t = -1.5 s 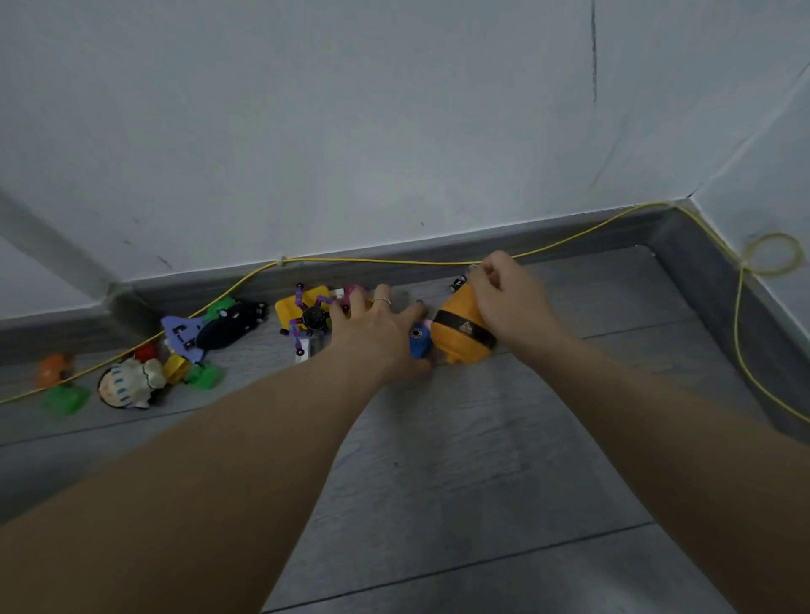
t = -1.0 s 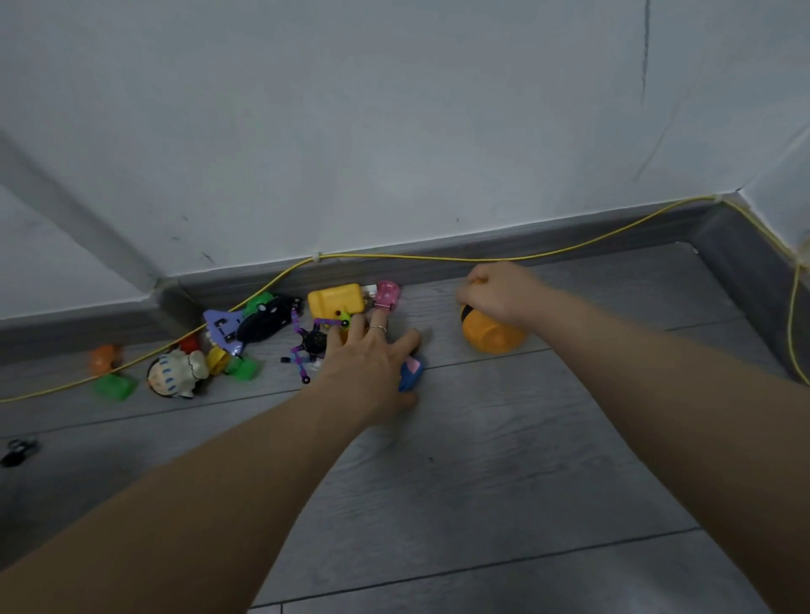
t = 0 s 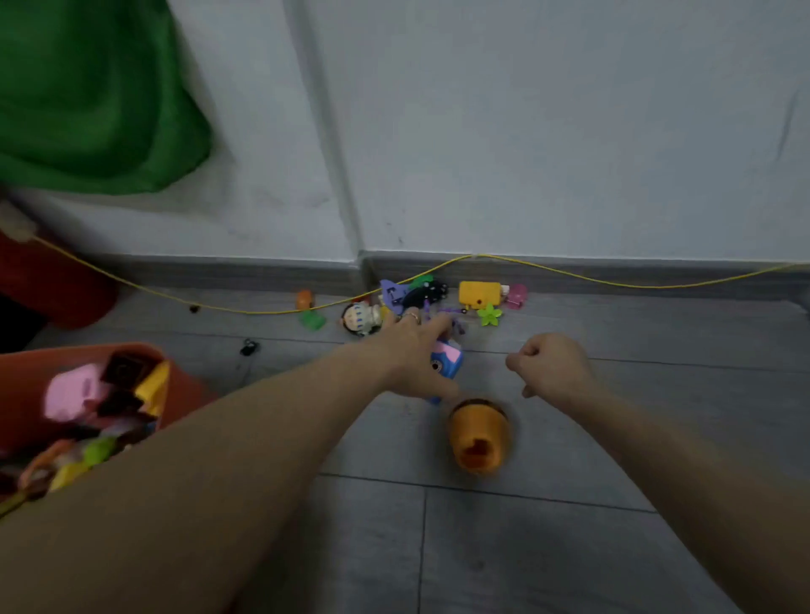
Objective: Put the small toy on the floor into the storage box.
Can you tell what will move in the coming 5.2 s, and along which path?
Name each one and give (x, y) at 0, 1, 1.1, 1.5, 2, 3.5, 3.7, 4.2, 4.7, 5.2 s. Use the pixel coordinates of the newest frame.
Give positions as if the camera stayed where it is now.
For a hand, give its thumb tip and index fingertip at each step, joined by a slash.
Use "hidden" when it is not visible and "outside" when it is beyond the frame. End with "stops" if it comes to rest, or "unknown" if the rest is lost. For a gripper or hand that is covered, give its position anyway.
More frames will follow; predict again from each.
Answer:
orange barrel toy with black band: (478, 436) (478, 436) (478, 436) (315, 503) (214, 345) hidden hidden hidden hidden hidden
blue toy camera: (444, 362) (155, 563) stops
orange storage box: (89, 424) (89, 424) (89, 424) outside (6, 611) (138, 408) stops
yellow toy camera: (480, 294) (480, 294) (480, 294) (480, 294) (480, 294) (468, 294) (463, 312) (452, 359) (479, 405) (478, 365)
purple and black robot toy: (445, 319) (445, 319) (445, 319) (445, 319) hidden (435, 327) (428, 334) (387, 363) (387, 388) (380, 335)
black-haired doll figure: (363, 318) (363, 318) (363, 318) (363, 318) hidden (365, 304) (365, 308) (348, 340) (329, 375) (334, 381)
purple toy plane: (394, 295) (394, 295) (394, 295) (394, 295) hidden (401, 290) (412, 293) (387, 316) (380, 318) (380, 318)
translucent green toy: (394, 326) (394, 326) (394, 326) (394, 326) hidden hidden hidden (351, 393) (349, 390) (346, 386)
left hand: (454, 395)/(443, 340) outside outside/(21, 356) (125, 404)/(162, 355) (136, 333)/(136, 337) (457, 343)/(431, 299) (436, 348)/(426, 321) (381, 386)/(380, 338) (394, 413)/(373, 378) (385, 371)/(370, 353)
right hand: (510, 358)/(519, 375) (41, 380)/(34, 370) (171, 377)/(160, 362) (259, 559)/(267, 498) (86, 350)/(135, 314) (456, 297)/(469, 280) (458, 309)/(473, 303) (437, 360)/(439, 334) (461, 406)/(477, 377) (458, 363)/(476, 346)

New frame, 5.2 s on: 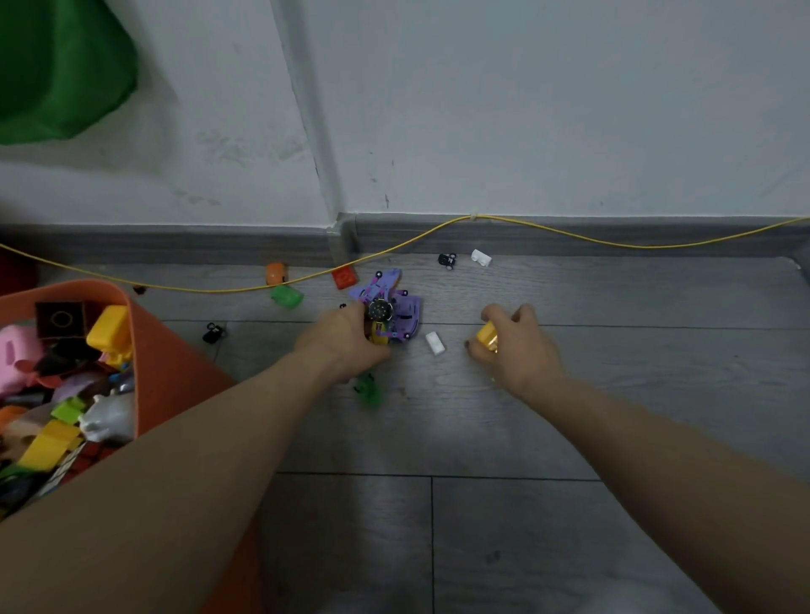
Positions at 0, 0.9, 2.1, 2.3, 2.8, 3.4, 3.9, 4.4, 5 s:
yellow toy camera: (487, 337) (433, 356) (117, 67) outside outside stops
purple and black robot toy: (381, 309) (369, 309) (106, 198) outside outside stops
black-haired doll figure: (331, 361) (341, 372) (26, 318) outside outside stops
purple toy boat: (405, 317) (405, 317) (405, 317) (405, 317) (405, 317) (405, 317) (405, 317) (396, 308) (335, 359)
translucent green toy: (368, 390) (368, 390) (368, 390) (368, 390) (368, 390) (368, 390) hidden hidden (314, 387)
tiny black and white toy: (447, 260) (447, 260) (447, 260) (447, 260) (447, 260) (447, 260) (447, 260) (449, 256) (398, 280)
left hand: (392, 349)/(372, 329) (374, 343)/(356, 339) (107, 281)/(100, 281) outside (1, 248)/(17, 262) (317, 280)/(308, 245) (400, 359)/(389, 268) (402, 321)/(395, 279) (355, 359)/(330, 365)
right hand: (470, 337)/(487, 317) (425, 380)/(423, 348) (41, 115)/(121, 85) outside (88, 304)/(138, 305) (393, 332)/(396, 280) (458, 298)/(475, 250) (428, 277)/(434, 262) (387, 274)/(396, 267)

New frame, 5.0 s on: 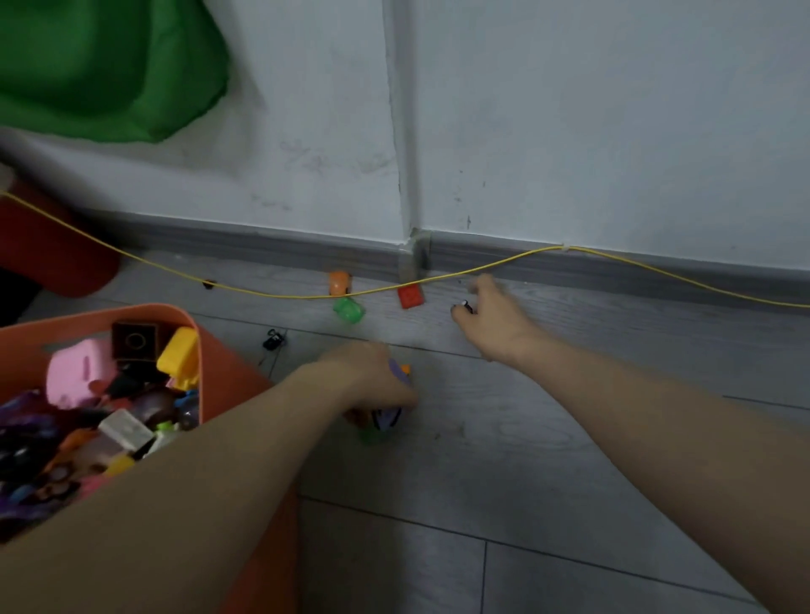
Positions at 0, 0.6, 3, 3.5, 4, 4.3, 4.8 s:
purple and black robot toy: (25, 446) (25, 446) (25, 446) (26, 436) outside outside hidden
purple toy boat: (392, 392) hidden outside outside (73, 454) stops
small red block: (410, 295) (404, 297) outside outside outside outside hidden
translucent green toy: (372, 433) hidden outside outside outside outside hidden
left hand: (415, 400)/(387, 401) (384, 412)/(380, 372) outside outside outside (41, 301)/(67, 300) (173, 317)/(175, 374)
right hand: (457, 303)/(467, 293) (415, 305)/(406, 298) outside outside outside (186, 257)/(173, 257) (314, 327)/(331, 294)

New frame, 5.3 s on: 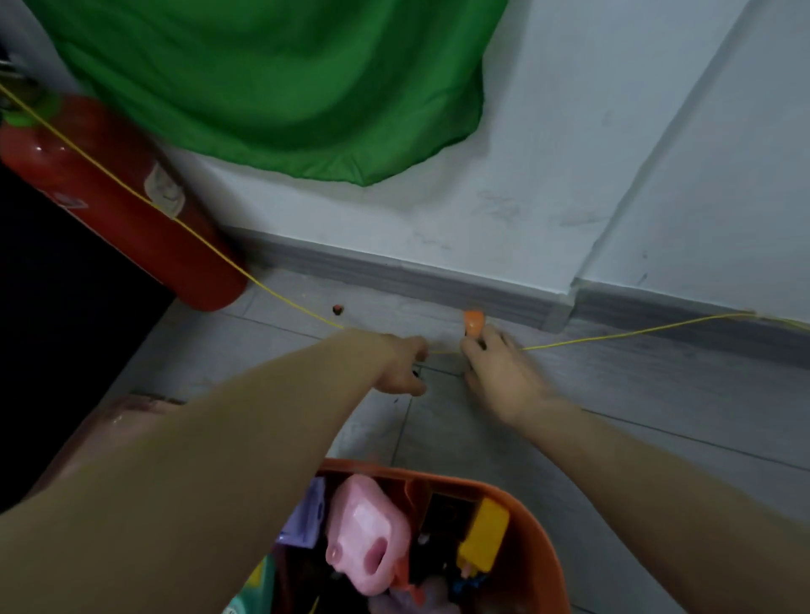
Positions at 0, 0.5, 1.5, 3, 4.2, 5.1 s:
orange storage box: (405, 544) (405, 544) (405, 544) (405, 544) outside outside
small orange toy car: (473, 323) (428, 341) (332, 381) (366, 318) hidden hidden
left hand: (426, 388)/(420, 356) (383, 358)/(387, 349) (295, 411)/(287, 379) (287, 337)/(281, 338) (286, 452)/(288, 437) (228, 571)/(215, 538)
right hand: (471, 370)/(469, 356) (465, 326)/(471, 315) (313, 396)/(324, 381) (332, 296)/(341, 302) outside (276, 498)/(262, 416)

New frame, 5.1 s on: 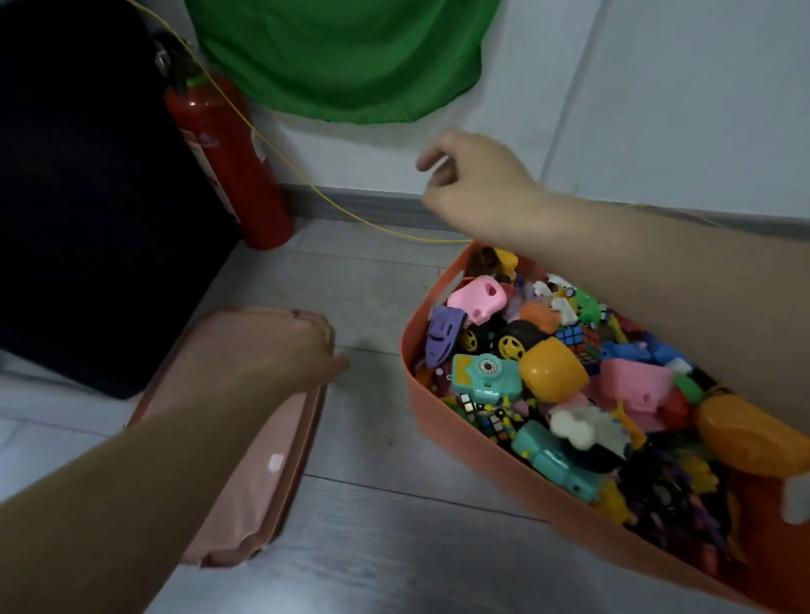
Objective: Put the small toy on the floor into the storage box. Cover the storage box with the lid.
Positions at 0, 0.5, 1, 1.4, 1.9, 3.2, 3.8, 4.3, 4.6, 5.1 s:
orange storage box: (595, 418) (595, 418) (595, 418) (595, 418) (595, 418) hidden (691, 583) hidden hidden hidden
pink box lid: (240, 437) (215, 421) (322, 263) (432, 142) (620, 84) (584, 388) (567, 383) (566, 385) (565, 386) (595, 324)
left hand: (349, 353)/(329, 349) (309, 391)/(301, 363) (303, 110)/(273, 153) outside outside (500, 220)/(456, 246) (491, 216)/(455, 250) (499, 227)/(463, 244) (500, 225)/(460, 248) (527, 174)/(471, 211)
right hand: (435, 190)/(420, 166) (361, 321)/(355, 306) (430, 161)/(418, 199) (784, 9)/(713, 33) outside outside outside outside/(799, 403) outside/(804, 402) outside

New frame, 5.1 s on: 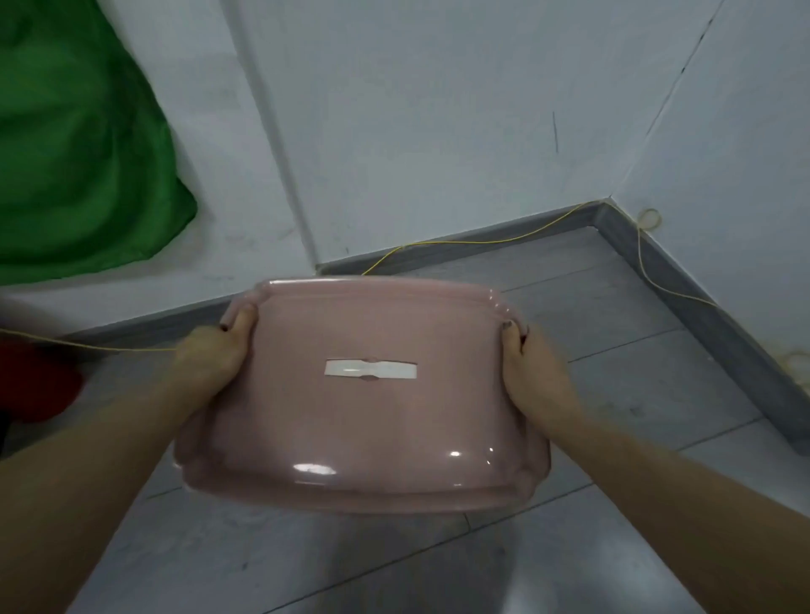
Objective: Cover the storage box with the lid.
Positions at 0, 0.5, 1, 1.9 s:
pink box lid: (367, 390) (543, 94) (614, 163) (616, 222)
left hand: (252, 300)/(232, 332) outside/(321, 84) (491, 137)/(478, 179) (527, 210)/(487, 241)
right hand: (511, 320)/(509, 342) outside/(756, 45) (711, 99)/(721, 118) (695, 170)/(695, 178)

